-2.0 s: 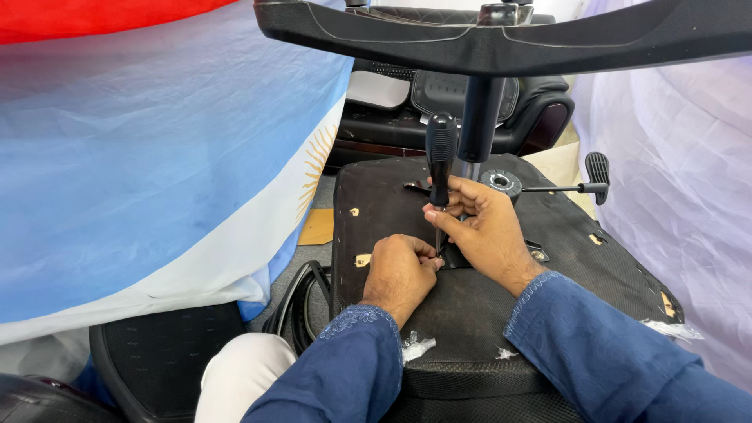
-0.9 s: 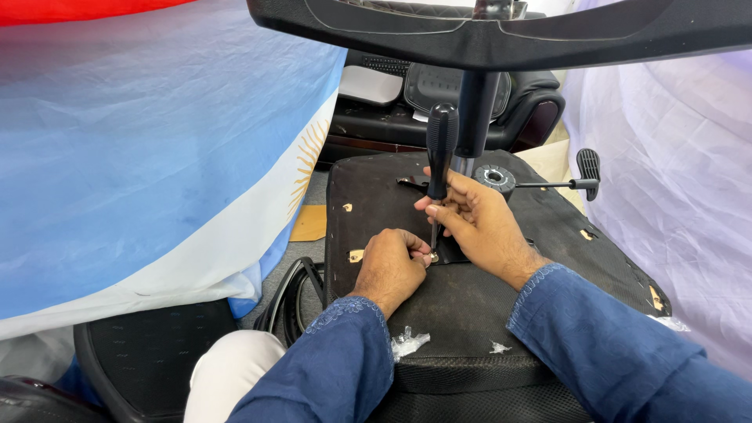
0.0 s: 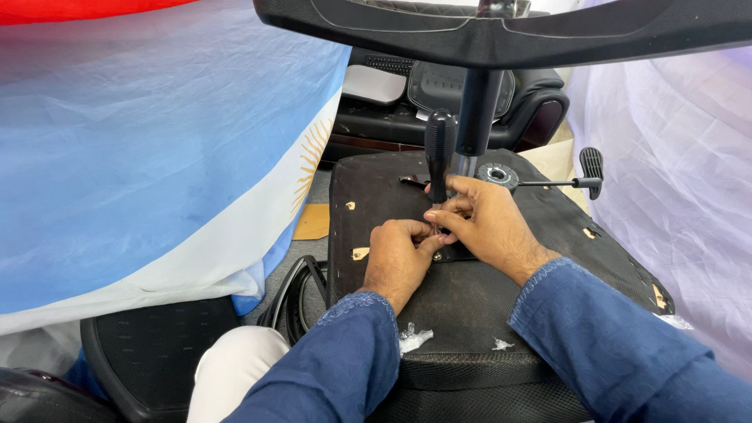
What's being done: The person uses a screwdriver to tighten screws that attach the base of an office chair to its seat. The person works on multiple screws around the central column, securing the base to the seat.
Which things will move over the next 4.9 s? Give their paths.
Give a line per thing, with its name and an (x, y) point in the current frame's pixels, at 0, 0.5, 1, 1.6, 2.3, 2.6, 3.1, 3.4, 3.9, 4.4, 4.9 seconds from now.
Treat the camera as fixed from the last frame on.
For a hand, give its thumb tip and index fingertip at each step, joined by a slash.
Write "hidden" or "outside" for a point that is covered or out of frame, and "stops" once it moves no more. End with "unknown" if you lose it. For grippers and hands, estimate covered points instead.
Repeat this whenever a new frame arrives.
black-handled screwdriver: (438, 177) (433, 177) (435, 177) (450, 177) (441, 178) (449, 175) (451, 178) (453, 174) (461, 176) stops
left hand: (446, 238)/(441, 237) (446, 242)/(445, 239) (446, 245)/(446, 244) (438, 232)/(446, 226) (443, 239)/(446, 241) (442, 237)/(447, 242) (442, 239)/(447, 245) (444, 238)/(449, 242) (445, 238)/(449, 248) stops
right hand: (432, 216)/(432, 191) (437, 193)/(420, 169) (429, 202)/(434, 168) (444, 190)/(437, 167) (449, 196)/(435, 152) (441, 195)/(456, 155) (453, 191)/(442, 153) (445, 186)/(452, 147) (461, 192)/(449, 155) (443, 199)/(441, 164) (449, 202)/(454, 167)

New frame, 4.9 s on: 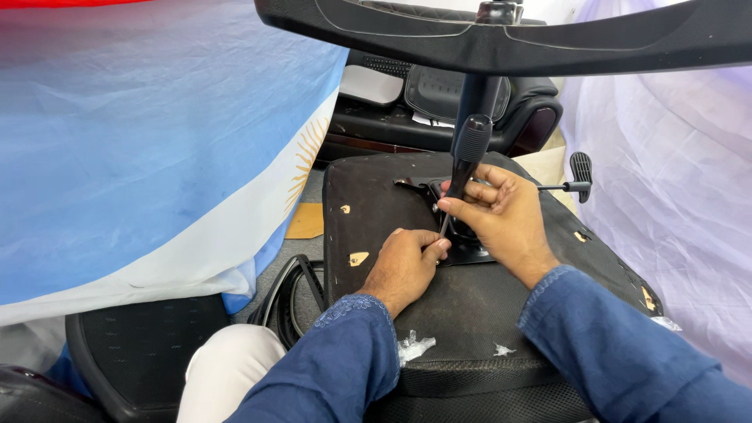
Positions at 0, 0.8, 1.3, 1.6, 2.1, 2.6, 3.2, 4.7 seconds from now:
right hand: (447, 203)/(452, 169) (449, 193)/(444, 158) (441, 191)/(452, 162) (452, 200)/(438, 160) (446, 200)/(446, 167) (456, 196)/(454, 161) (451, 198)/(444, 165) (445, 185)/(437, 158)

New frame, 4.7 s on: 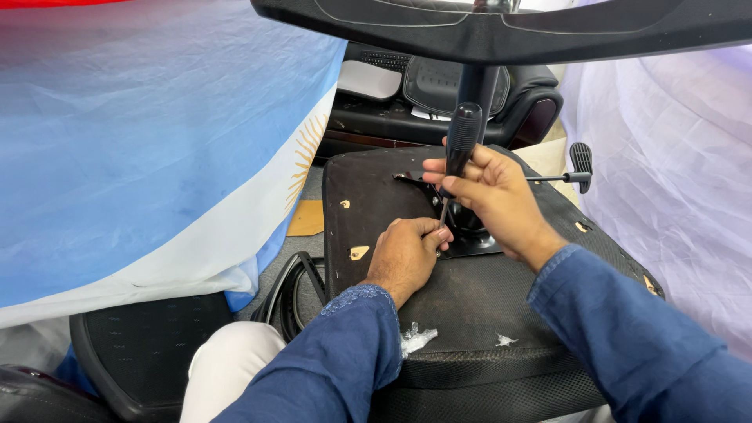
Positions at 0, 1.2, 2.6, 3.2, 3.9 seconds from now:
right hand: (448, 179)/(440, 151) (453, 185)/(458, 160) (455, 191)/(449, 161) (460, 187)/(453, 148) (457, 186)/(453, 151)

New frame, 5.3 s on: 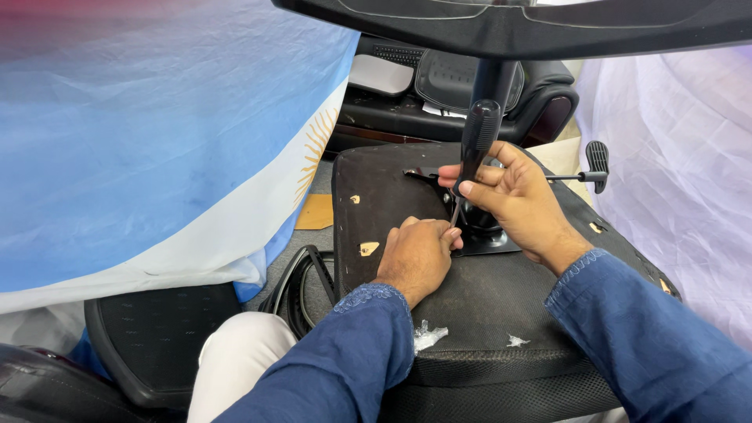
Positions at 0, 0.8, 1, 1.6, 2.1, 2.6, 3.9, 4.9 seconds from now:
black-handled screwdriver: (468, 170) (475, 169) (474, 170) (475, 171) (496, 163) (481, 168) (466, 171) (476, 173)
left hand: (461, 228)/(456, 253) (461, 227)/(462, 237) (461, 228)/(462, 237) (444, 223)/(450, 216) (437, 252)/(440, 248) (436, 252)/(442, 246) (459, 223)/(457, 219) (457, 227)/(456, 220)
right hand: (465, 185)/(463, 148) (469, 184)/(466, 147) (457, 189)/(472, 172) (462, 197)/(463, 174) (481, 176)/(488, 155) (463, 189)/(470, 164) (477, 139)/(452, 114) (468, 132)/(512, 144)

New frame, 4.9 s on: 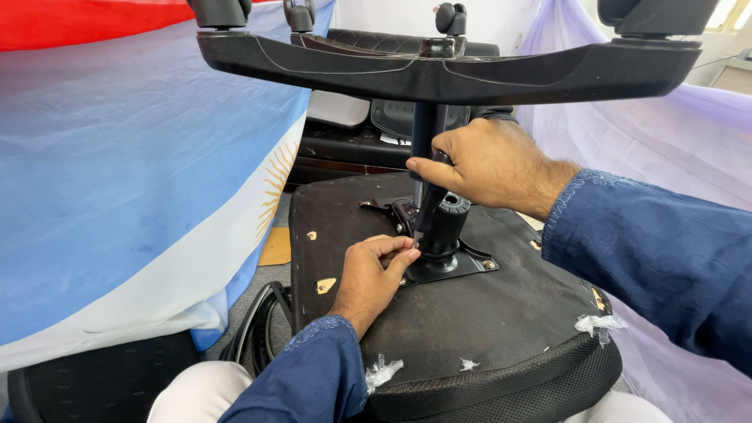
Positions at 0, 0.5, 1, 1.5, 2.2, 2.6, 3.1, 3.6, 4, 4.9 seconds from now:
left hand: (416, 253)/(416, 246) (415, 251)/(418, 249) (415, 253)/(418, 250) (412, 252)/(418, 253) (416, 249)/(419, 258) stops
right hand: (417, 167)/(458, 175) (421, 161)/(432, 151) (437, 154)/(408, 145) (417, 169)/(413, 146) (428, 170)/(420, 146) (432, 152)/(407, 142) (413, 161)/(413, 148) (419, 153)/(403, 139) (419, 152)/(405, 136) (431, 153)/(411, 134)

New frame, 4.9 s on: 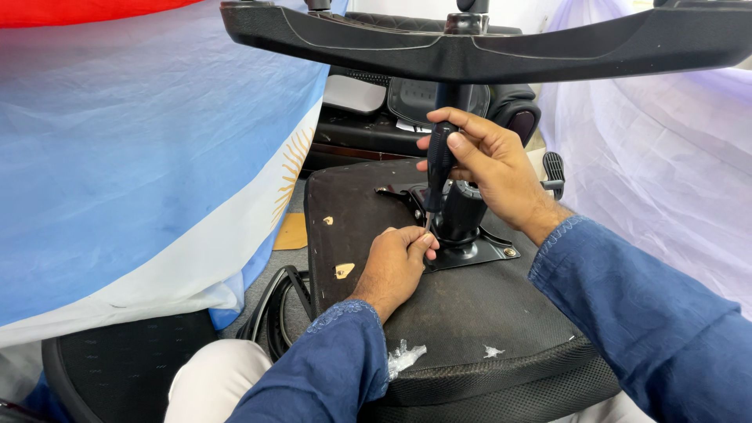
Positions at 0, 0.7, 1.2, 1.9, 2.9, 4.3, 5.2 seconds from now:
left hand: (428, 236)/(433, 250) (435, 237)/(436, 238) (429, 234)/(434, 244) (430, 239)/(433, 249) (427, 241)/(432, 254) (433, 228)/(438, 230) (429, 231)/(435, 233)
right hand: (453, 136)/(432, 117) (452, 139)/(435, 115) (445, 127)/(429, 118) (446, 146)/(429, 125) (445, 162)/(432, 142) (420, 140)/(465, 159) (425, 150)/(460, 150)

